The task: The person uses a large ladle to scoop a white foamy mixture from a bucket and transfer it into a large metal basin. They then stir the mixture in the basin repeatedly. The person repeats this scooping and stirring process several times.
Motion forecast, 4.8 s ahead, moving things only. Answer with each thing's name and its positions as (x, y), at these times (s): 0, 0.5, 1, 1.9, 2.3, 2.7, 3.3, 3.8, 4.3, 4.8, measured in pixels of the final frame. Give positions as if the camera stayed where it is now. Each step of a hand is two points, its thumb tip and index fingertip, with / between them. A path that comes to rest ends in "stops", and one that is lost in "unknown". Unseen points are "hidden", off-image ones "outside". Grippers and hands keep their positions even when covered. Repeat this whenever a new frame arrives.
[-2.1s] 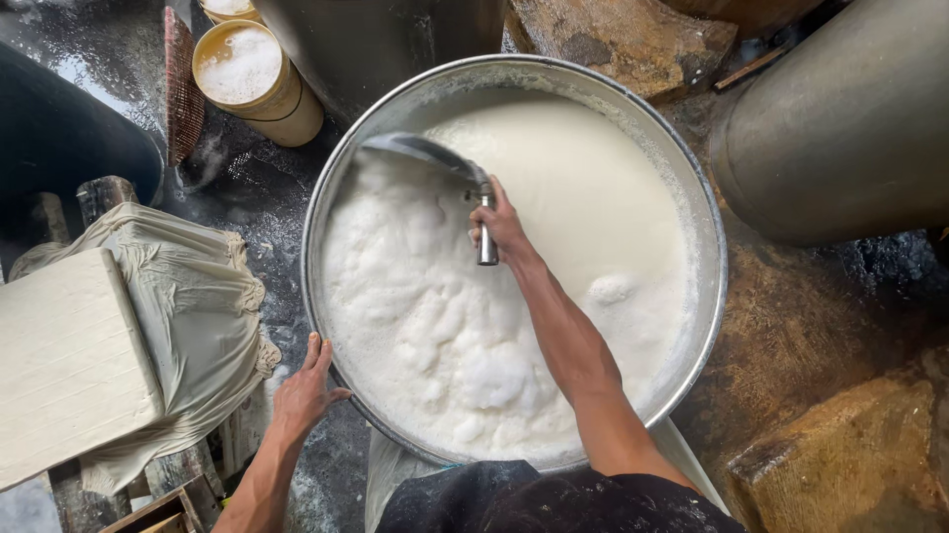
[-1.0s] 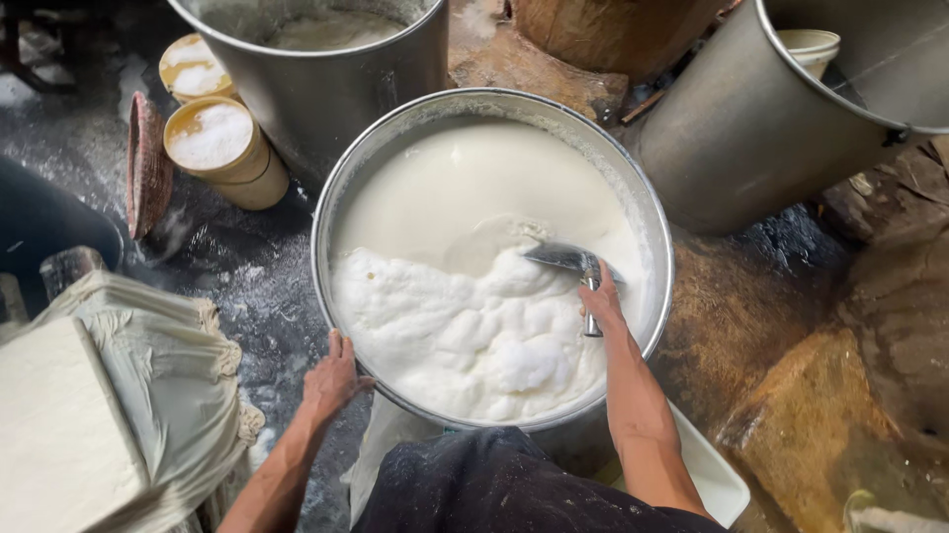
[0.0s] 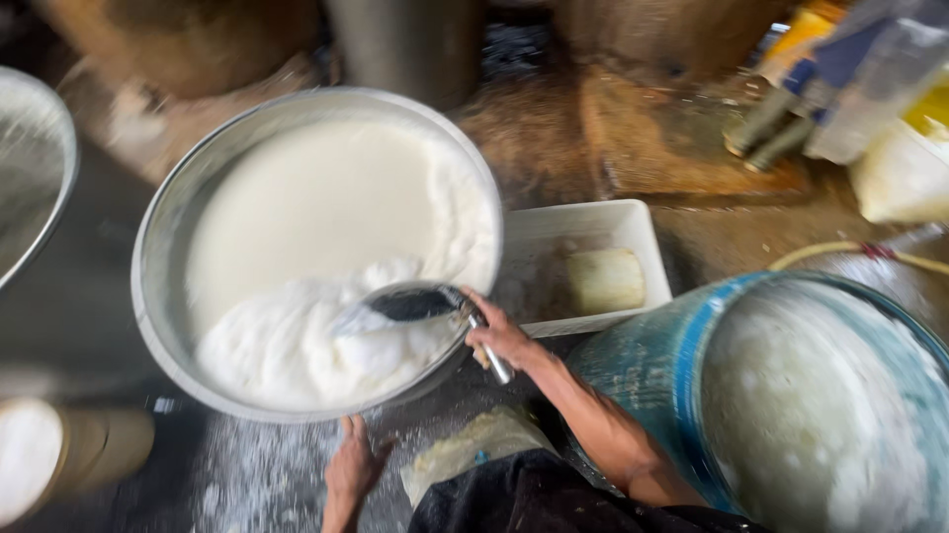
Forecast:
large metal ladle: (415, 306) (789, 292) (875, 399) (823, 385) (745, 344) (583, 297) (389, 251) (461, 198) (871, 315) (875, 424)
left hand: (393, 436)/(353, 414) (666, 391)/(660, 354) (808, 437)/(815, 406) (658, 352)/(658, 325) (406, 361)/(382, 346) (339, 380)/(310, 374) (338, 365)/(310, 363) (338, 370)/(307, 365) (727, 364)/(731, 328) (808, 413)/(802, 380)
right hand: (469, 336)/(465, 285) (744, 343)/(745, 348) (875, 456)/(895, 474) (830, 458)/(845, 481) (759, 426)/(756, 440) (623, 365)/(623, 382) (425, 303)/(428, 305) (514, 241)/(517, 244) (818, 367)/(819, 372) (825, 458)/(822, 466)

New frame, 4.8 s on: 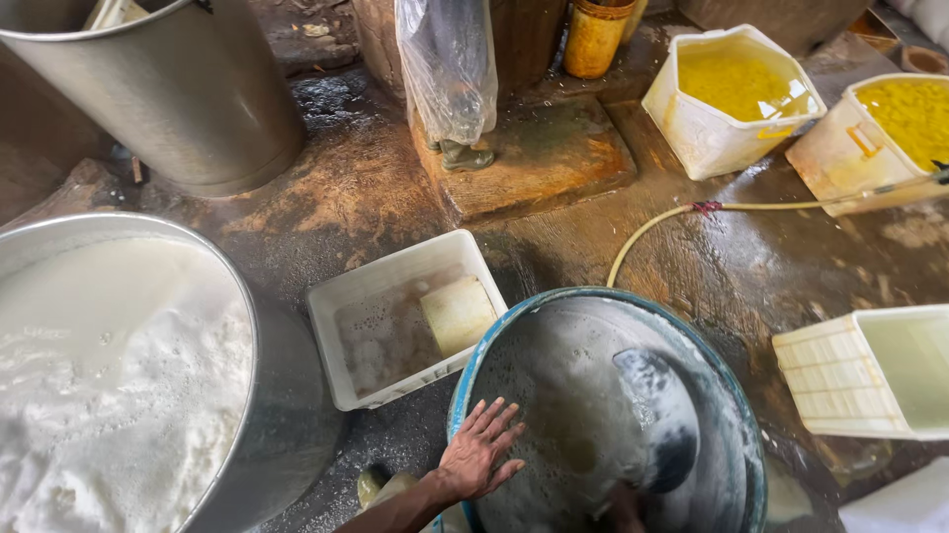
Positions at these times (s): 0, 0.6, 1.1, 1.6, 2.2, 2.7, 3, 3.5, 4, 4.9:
large metal ladle: (655, 419) (592, 393) (504, 377) (258, 365) (125, 388) (382, 312) (578, 349) (613, 417) (565, 390) (307, 360)
left hand: (519, 465)/(519, 425) (483, 451)/(477, 403) (136, 483)/(85, 473) outside outside (141, 470)/(93, 459) (411, 433)/(404, 390) (488, 459)/(491, 417) (475, 459)/(478, 414) outside
right hand: (619, 468)/(618, 477) (572, 470)/(577, 481) (498, 449)/(500, 461) (310, 428)/(312, 440) (189, 412)/(194, 418) (379, 359)/(383, 359) (561, 418)/(564, 421) (568, 469)/(570, 481) (544, 461)/(544, 473) (348, 429)/(353, 445)

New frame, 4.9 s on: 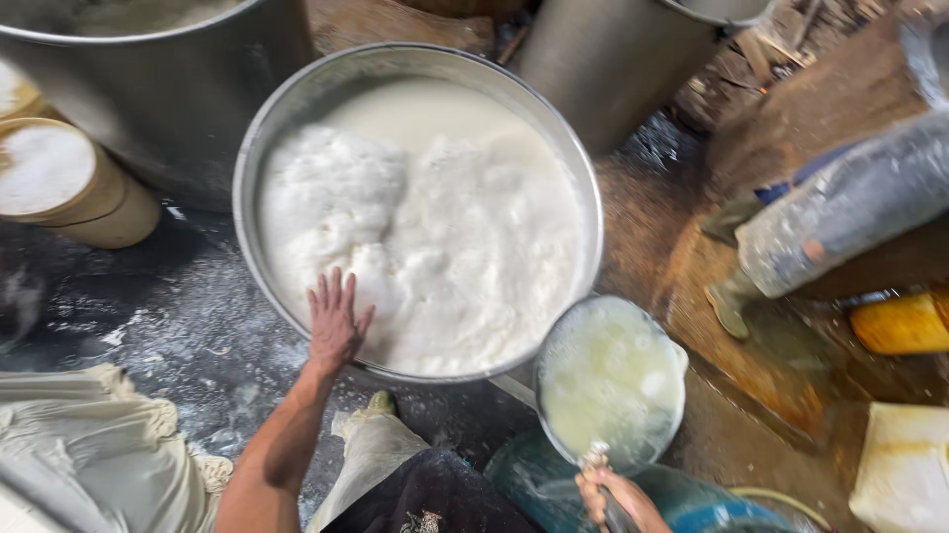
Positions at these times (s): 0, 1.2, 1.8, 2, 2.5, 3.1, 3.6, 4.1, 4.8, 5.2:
large metal ladle: (609, 385) (504, 138) (374, 154) (334, 186) (403, 232) (536, 227) (479, 173) (359, 149) (422, 212) (514, 215)
left hand: (374, 309)/(350, 274) (401, 317)/(367, 295) (412, 328)/(373, 308) (408, 329)/(364, 312) (412, 325)/(363, 306) (408, 321)/(364, 300) (406, 321)/(359, 302) (412, 327)/(363, 309) (411, 316)/(359, 300) (409, 310)/(358, 293)
right hand: (591, 466)/(578, 477) (532, 178)/(529, 176) (408, 185)/(408, 173) (383, 204)/(383, 174) (453, 246)/(442, 207) (569, 275)/(572, 258) (502, 229)/(503, 233) (408, 191)/(406, 185) (467, 226)/(458, 188) (551, 242)/(553, 214)

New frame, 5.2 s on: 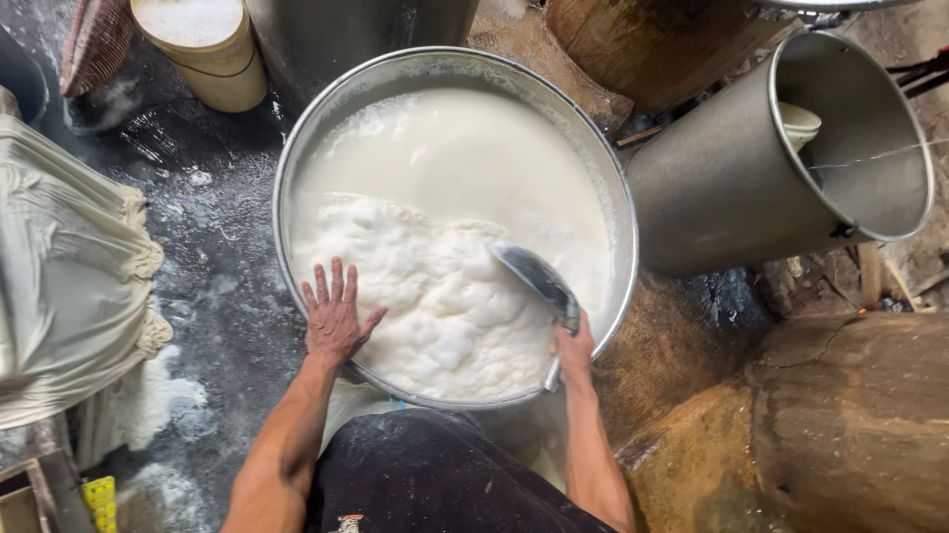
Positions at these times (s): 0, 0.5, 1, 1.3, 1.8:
large metal ladle: (538, 281) (530, 253) (465, 132) (414, 123) (449, 199)
right hand: (556, 328)/(575, 303) (525, 311)/(524, 310) (474, 194)/(474, 190) (448, 170)/(455, 144) (467, 220)/(474, 187)

